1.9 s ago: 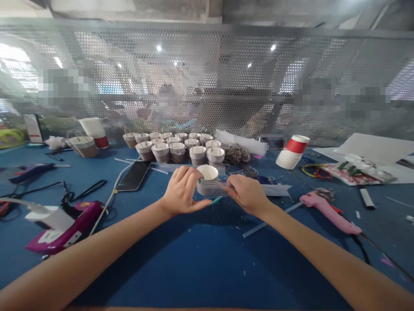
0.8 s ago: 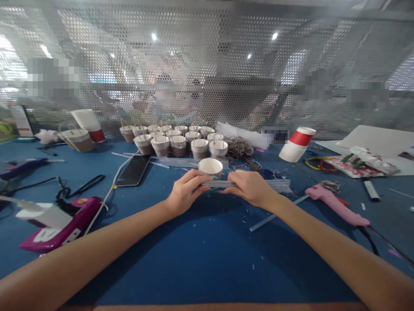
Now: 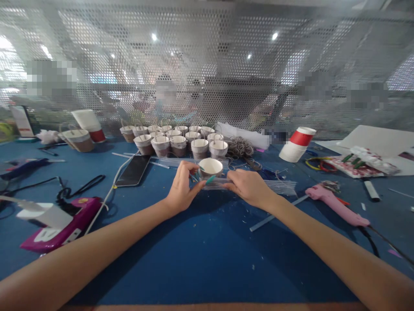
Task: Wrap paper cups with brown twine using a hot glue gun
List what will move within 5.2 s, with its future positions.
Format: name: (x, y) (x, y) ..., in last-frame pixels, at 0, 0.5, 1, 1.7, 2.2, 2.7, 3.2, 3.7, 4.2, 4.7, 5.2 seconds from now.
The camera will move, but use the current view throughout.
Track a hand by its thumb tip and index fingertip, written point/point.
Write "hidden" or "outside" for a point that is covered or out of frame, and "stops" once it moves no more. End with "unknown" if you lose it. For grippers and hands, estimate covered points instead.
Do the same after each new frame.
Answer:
white mesh ribbon strip: (246, 184) (245, 184) (246, 185) (244, 184) (242, 184) (239, 182) (236, 181) (233, 180) (230, 179) (227, 178) (223, 177)
left hand: (204, 180)/(200, 169) (201, 178)/(211, 168) (206, 175)/(210, 173) (208, 179)/(210, 174) (211, 195)/(211, 173) (210, 187)/(211, 173) (209, 180)/(210, 174) (209, 177)/(210, 173) (210, 177)/(212, 173) (211, 174)/(212, 173) (213, 184)/(212, 174)
right hand: (222, 185)/(231, 185) (222, 181)/(228, 184) (221, 179)/(229, 184) (221, 187)/(228, 184) (219, 189)/(223, 187) (220, 184)/(223, 187) (219, 184)/(225, 187) (217, 185)/(224, 184) (218, 180)/(225, 185) (217, 182)/(223, 184) (220, 177)/(224, 184)

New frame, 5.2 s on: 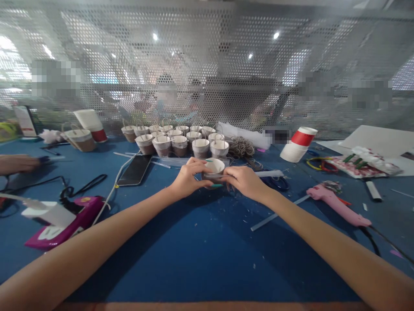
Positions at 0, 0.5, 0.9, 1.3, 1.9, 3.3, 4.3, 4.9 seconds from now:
twine-wrapped paper cup: (213, 174) (213, 173) (214, 174) (214, 181) (214, 186) (214, 183) stops
left hand: (214, 183)/(213, 174) (214, 182)/(213, 176) (218, 186)/(213, 172) (218, 185)/(214, 168) (221, 200)/(215, 163) (223, 197)/(226, 179) (215, 194)/(223, 178) (209, 189)/(222, 180)
right hand: (221, 177)/(225, 183) (220, 177)/(225, 184) (221, 177)/(227, 184) (221, 180)/(228, 189) (220, 186)/(232, 195) (227, 180)/(238, 188) (228, 181)/(241, 188) (230, 181)/(244, 187)

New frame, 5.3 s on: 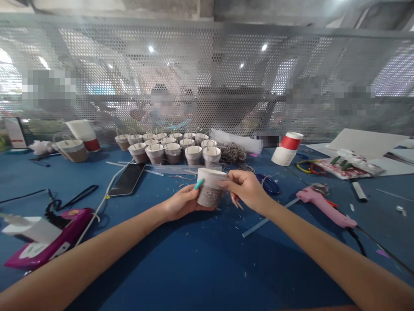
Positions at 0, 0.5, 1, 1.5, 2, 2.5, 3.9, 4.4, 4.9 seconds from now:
twine-wrapped paper cup: (210, 187) (207, 188) (203, 186) (208, 189) (206, 191) (201, 189) (198, 205) (206, 189) (202, 191)
white mesh ribbon strip: (214, 181) (211, 182) (209, 179) (211, 182) (210, 185) (209, 181) (202, 207) (210, 189) (210, 199)
left hand: (199, 188)/(214, 187) (212, 205)/(218, 188) (200, 203)/(211, 189) (200, 204)/(216, 192) (213, 212)/(222, 190) (195, 203)/(212, 195) (187, 238)/(213, 219) (195, 205)/(213, 188) (207, 211)/(211, 175)
right hand: (218, 185)/(233, 190) (216, 186)/(229, 192) (221, 185)/(229, 190) (218, 186)/(230, 192) (216, 191)/(229, 196) (222, 185)/(228, 191) (213, 204)/(207, 178) (218, 189)/(210, 177) (213, 198)/(205, 190)

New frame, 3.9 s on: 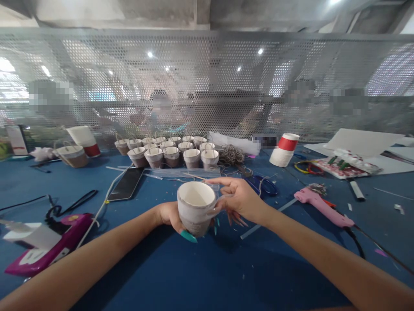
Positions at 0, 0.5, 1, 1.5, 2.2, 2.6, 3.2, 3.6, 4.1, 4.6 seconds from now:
twine-wrapped paper cup: (196, 208) (203, 191) (200, 194) (200, 196) (205, 202) (206, 208) (206, 208) (208, 208) (211, 215) (208, 216)
white mesh ribbon strip: (199, 210) (207, 191) (208, 201) (207, 203) (210, 202) (211, 205) (211, 207) (208, 203) stops
left hand: (185, 241)/(211, 221) (192, 208)/(210, 191) (205, 213)/(209, 178) (206, 210)/(211, 186) (207, 213)/(214, 197) (207, 220)/(213, 198) (205, 223)/(214, 195) (205, 216)/(214, 193) (212, 220)/(212, 188) (201, 218)/(211, 196)
right hand: (209, 206)/(204, 181) (215, 192)/(207, 180) (210, 200)/(203, 192) (211, 199)/(223, 202) (217, 194)/(222, 199) (217, 195)/(223, 201) (217, 196)/(220, 201) (218, 193)/(221, 201) (216, 197)/(222, 206) (214, 196)/(224, 209)

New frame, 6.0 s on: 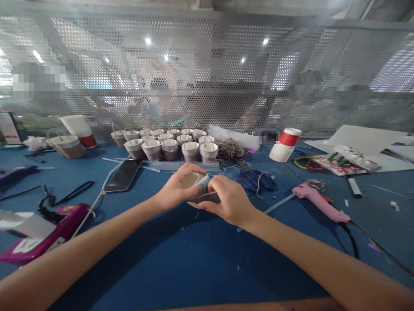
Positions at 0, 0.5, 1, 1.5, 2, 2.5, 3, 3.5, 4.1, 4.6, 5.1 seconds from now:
white mesh ribbon strip: (202, 184) (203, 180) (207, 186) (205, 182) (203, 181) (200, 185) (194, 190) stops
pink hot glue gun: (317, 200) (317, 200) (317, 200) (317, 200) (317, 200) (317, 200) (313, 195) (289, 189) (235, 175) (226, 189) (222, 190)
left hand: (203, 187)/(206, 175) (205, 185)/(205, 172) (209, 190)/(211, 175) (205, 188)/(208, 173) (203, 188)/(209, 174) (198, 196)/(204, 175) (194, 198)/(198, 179) (193, 196)/(196, 180) (196, 197)/(200, 178) (198, 202)/(202, 178) (198, 203)/(202, 180)
right hand: (199, 206)/(212, 198) (202, 198)/(215, 195) (208, 194)/(217, 209) (212, 188)/(222, 202) (210, 185)/(217, 199) (228, 165)/(236, 176) (311, 207)/(319, 197) unknown

